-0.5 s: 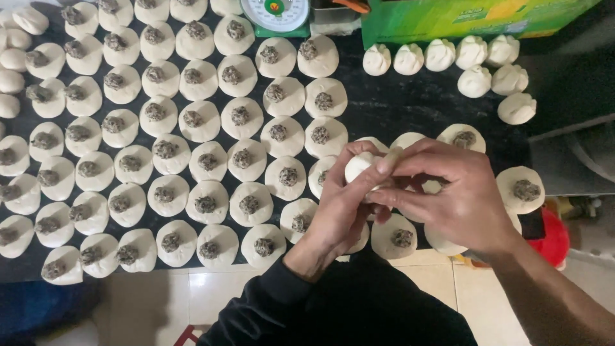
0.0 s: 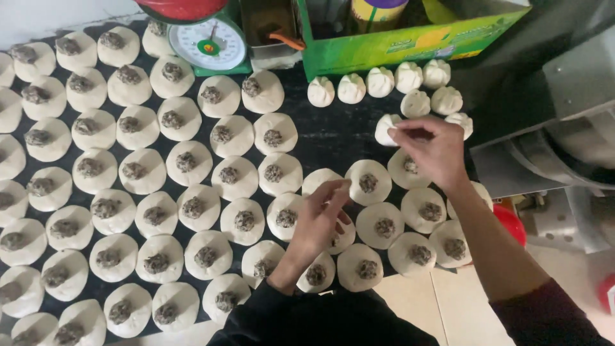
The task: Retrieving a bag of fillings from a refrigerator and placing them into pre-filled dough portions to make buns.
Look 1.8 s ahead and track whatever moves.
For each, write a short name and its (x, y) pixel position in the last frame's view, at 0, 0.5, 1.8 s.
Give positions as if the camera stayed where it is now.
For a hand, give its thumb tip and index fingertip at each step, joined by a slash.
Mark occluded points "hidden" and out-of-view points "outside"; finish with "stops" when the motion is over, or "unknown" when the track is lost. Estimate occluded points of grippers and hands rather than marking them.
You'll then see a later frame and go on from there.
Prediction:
pleated white bun: (388, 130) (389, 106) (307, 131)
flat dough round with meat filling: (368, 182) (369, 181) (174, 225)
left hand: (346, 183)/(348, 180) (373, 186)/(357, 163) (170, 214)/(186, 201)
right hand: (391, 134)/(395, 125) (394, 106)/(393, 93) outside

